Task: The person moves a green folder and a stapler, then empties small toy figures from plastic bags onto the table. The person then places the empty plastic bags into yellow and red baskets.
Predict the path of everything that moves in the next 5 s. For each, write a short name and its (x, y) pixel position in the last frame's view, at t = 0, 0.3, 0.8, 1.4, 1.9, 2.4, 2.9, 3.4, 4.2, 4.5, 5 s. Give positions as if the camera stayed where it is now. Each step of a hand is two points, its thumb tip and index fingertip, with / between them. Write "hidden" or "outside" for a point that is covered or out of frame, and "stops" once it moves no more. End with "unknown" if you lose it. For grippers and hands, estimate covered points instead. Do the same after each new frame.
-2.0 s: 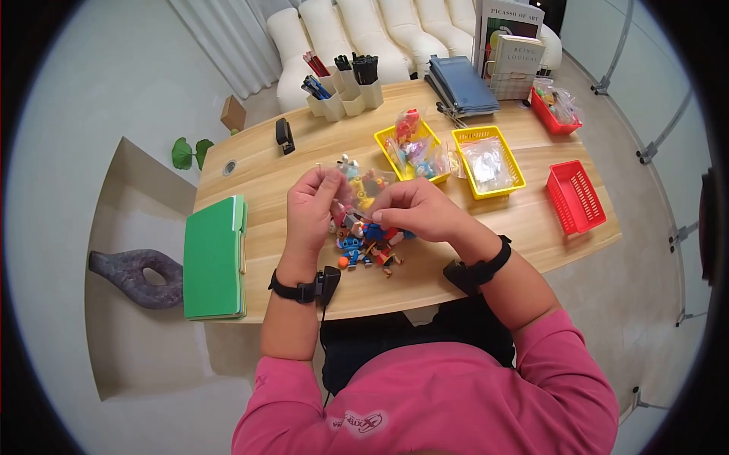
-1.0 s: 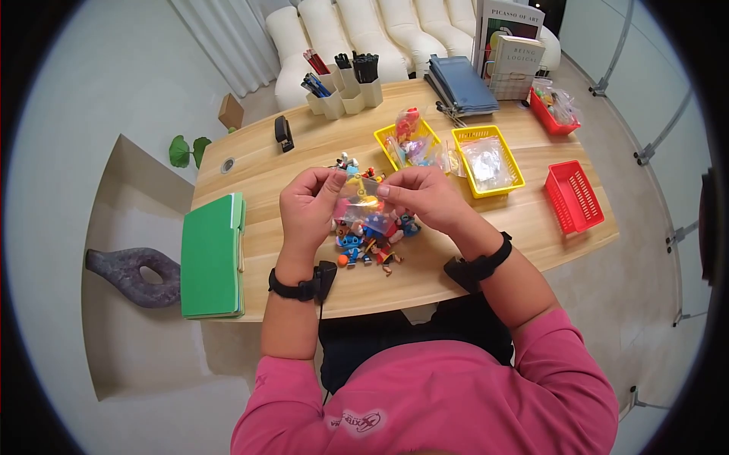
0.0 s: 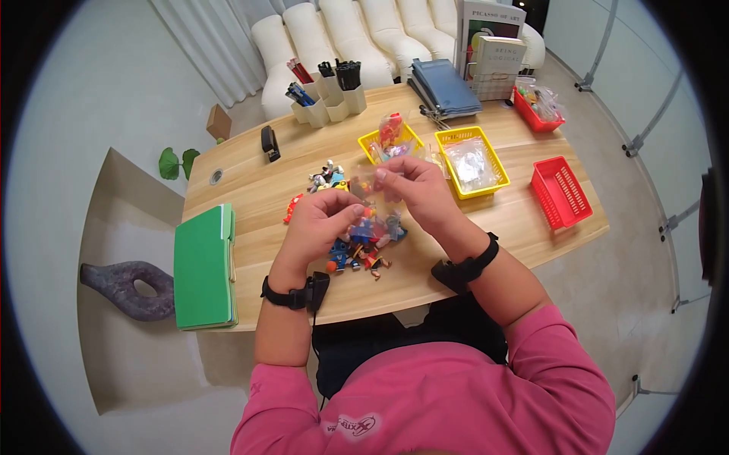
empty clear plastic bag: (369, 199) (449, 127) (472, 162) stops
clear plastic bag with white label: (406, 166) (406, 166) (406, 166) (400, 163) (358, 224) (359, 223) (356, 220) (352, 201) (348, 188) (354, 202) (357, 195)
round blue toy figure: (408, 174) (408, 174) (408, 174) (404, 171) hidden hidden hidden (355, 212) (368, 191) (374, 201) (378, 194)
left hand: (362, 211)/(363, 210) (351, 201)/(354, 201) (347, 197)/(351, 201) (343, 197)/(344, 202) (347, 205)/(347, 213) (349, 200)/(349, 209) (348, 202)/(346, 197) (327, 191)/(327, 186) (328, 198)/(337, 190) (344, 204)/(349, 191) (352, 206)/(355, 192)
right hand: (379, 174)/(375, 171) (459, 113)/(454, 115) (461, 166)/(466, 159) (415, 153)/(429, 154) (354, 210)/(355, 207) (357, 208)/(358, 205) (359, 209)/(369, 192) (372, 185)/(381, 175) (372, 178)/(371, 177) (371, 180)/(371, 185) (376, 176)/(375, 176)

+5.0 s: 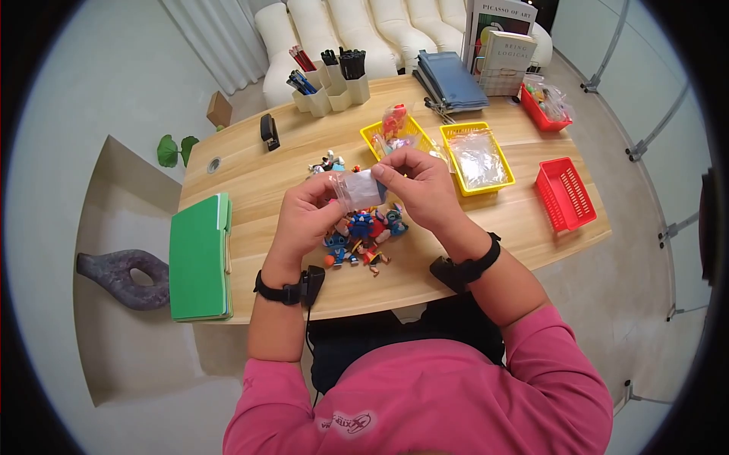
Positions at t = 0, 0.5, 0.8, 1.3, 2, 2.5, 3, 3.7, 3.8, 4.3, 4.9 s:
clear plastic bag with white label: (358, 189) (358, 196) (352, 190) (349, 173) (379, 155) (359, 173) (343, 188) (342, 188) (342, 188) (393, 144) (470, 157)
round blue toy figure: (379, 188) (378, 193) (370, 186) (326, 161) (314, 165) (308, 183) stops
left hand: (352, 200)/(356, 185) (357, 200)/(362, 190) (349, 191)/(357, 185) (315, 171)/(318, 167) (303, 169)/(303, 174) (302, 171)/(295, 173) (320, 170)/(325, 181) (308, 170)/(307, 175) (307, 171)/(307, 176) (284, 163)/(285, 171) (306, 168)/(305, 179)
right hand: (378, 169)/(377, 169) (375, 174)/(375, 174) (373, 173)/(373, 173) (375, 171)/(379, 176) (396, 160)/(398, 164) (381, 183)/(380, 159) (370, 190)/(365, 163) (369, 178)/(361, 180) (371, 176)/(361, 180) (417, 153)/(414, 148) (492, 152)/(483, 143)

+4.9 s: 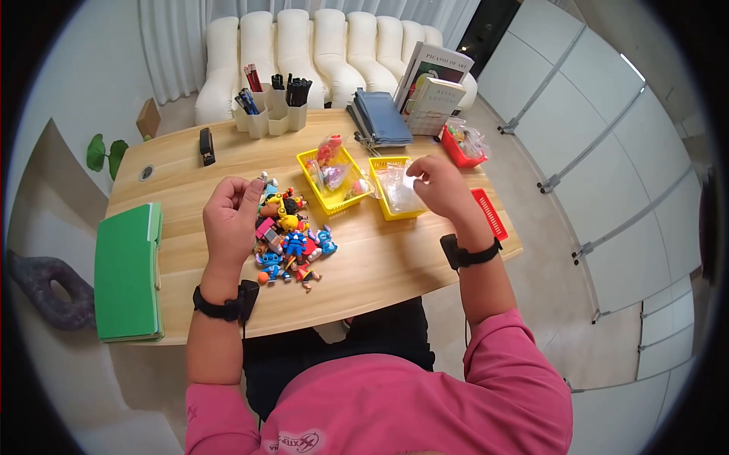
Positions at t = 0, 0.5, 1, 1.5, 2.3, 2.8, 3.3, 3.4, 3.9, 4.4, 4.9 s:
clear plastic bag: (360, 187) (358, 187) (329, 189) (296, 216) (300, 202) (300, 203) (296, 210) (296, 203) (298, 197) (301, 199) (301, 204)
pink and white toy figure: (359, 187) (357, 188) (325, 196) (296, 230) (303, 210) (305, 207) (300, 215) (302, 206) (303, 202) (302, 196) (300, 202)
left hand: (258, 181)/(254, 192) (260, 182)/(257, 195) (273, 194)/(270, 193) (289, 213)/(298, 206) (285, 206)/(280, 198) (282, 210)/(287, 205) (277, 209)/(291, 211) (273, 205)/(287, 205) (286, 208)/(289, 200) (286, 221)/(293, 214) (283, 206)/(288, 192)
right hand: (419, 181)/(411, 173) (358, 191)/(383, 194) (344, 191)/(351, 186) (298, 211)/(299, 202) (310, 210)/(308, 203) (313, 208)/(311, 202) (308, 216)/(307, 205) (309, 209)/(308, 200) (317, 200)/(311, 196) stops

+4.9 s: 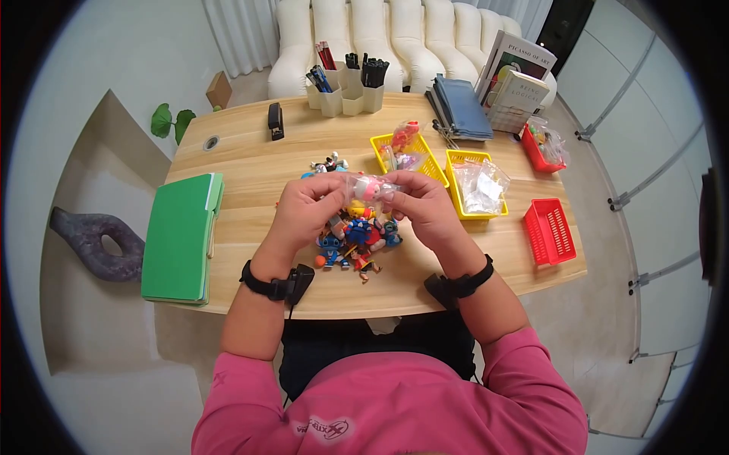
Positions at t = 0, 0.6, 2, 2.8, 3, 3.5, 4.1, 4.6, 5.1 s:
clear plastic bag: (369, 191) (387, 158) (367, 192) (388, 201) (390, 178) (400, 211) (476, 186) stops
pink and white toy figure: (369, 189) (313, 157) (308, 138) stops
clear plastic bag: (390, 158) (390, 158) (390, 158) (390, 158) (390, 158) (390, 158) (390, 158) (394, 165) (394, 173)
left hand: (349, 192)/(356, 177) (313, 166)/(317, 164) (359, 205)/(356, 204) (368, 211)/(370, 198) (357, 203)/(357, 199) (371, 231)/(374, 224) (366, 219)/(369, 215) (361, 213)/(364, 212) (351, 200)/(353, 202)
right hand: (388, 192)/(381, 181) (404, 177)/(403, 162) (375, 205)/(372, 200) (405, 175)/(398, 170) (395, 188)/(390, 176) (412, 230)/(404, 227) (508, 172)/(521, 168) (398, 173)/(416, 179) (393, 162)/(392, 176)

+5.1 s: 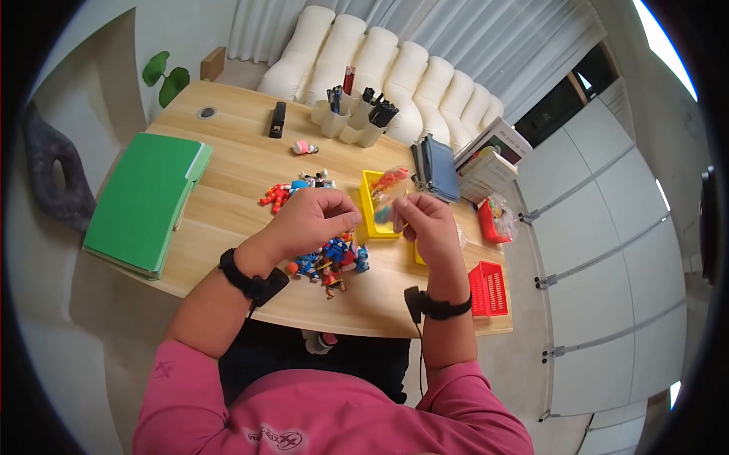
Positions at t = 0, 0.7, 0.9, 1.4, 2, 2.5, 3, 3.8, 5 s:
clear plastic bag: (387, 208) (360, 246) (360, 246) (356, 222) (369, 212) (375, 208) (369, 212) (376, 204) (347, 227)
teal-headed toy figure: (383, 214) (369, 220) (365, 222) (356, 226) (371, 215) (378, 208) (368, 211) (351, 190) (343, 191)
left hand: (358, 220)/(356, 222) (364, 247)/(359, 242) (367, 243)/(362, 235) (344, 209)/(362, 211) (356, 217)/(358, 216) (360, 229)/(367, 224) (352, 215)/(349, 216) (343, 190)/(341, 188) (349, 199)/(344, 200)
right hand: (401, 199)/(395, 211) (370, 231)/(365, 238) (371, 229)/(364, 237) (381, 221)/(376, 213) (385, 222)/(378, 220) (394, 213)/(380, 214) (382, 221)/(373, 217) (409, 210)/(396, 207) (372, 234)/(369, 217)

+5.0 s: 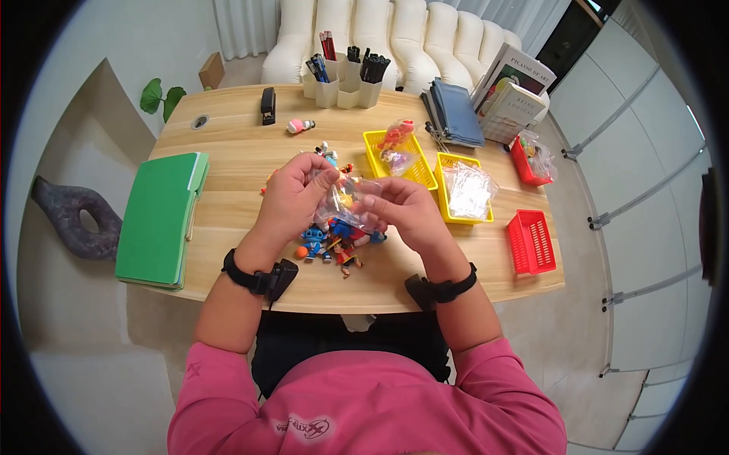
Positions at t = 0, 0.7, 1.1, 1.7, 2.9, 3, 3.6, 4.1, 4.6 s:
clear plastic bag: (344, 199) (341, 190) (340, 202) (464, 195) stops
plastic bag with purple toy figure: (399, 162) (399, 162) (399, 162) (399, 162) (393, 151) (390, 159) (340, 180) (359, 184) (362, 192)
left hand: (334, 170)/(332, 172) (293, 143)/(290, 136) (332, 168)/(334, 171) (322, 161)/(322, 166) (320, 164)/(320, 165) (332, 179)/(332, 179) (336, 174)/(334, 182) (337, 182)/(334, 173) (355, 200)/(362, 192)
right hand: (370, 203)/(366, 183) (373, 198)/(360, 193) (373, 192)/(356, 185) (482, 213)/(477, 197) (407, 142)/(412, 142) (404, 133)/(408, 138) (374, 181)/(358, 169) (385, 183)/(375, 178) (382, 188)/(375, 184)

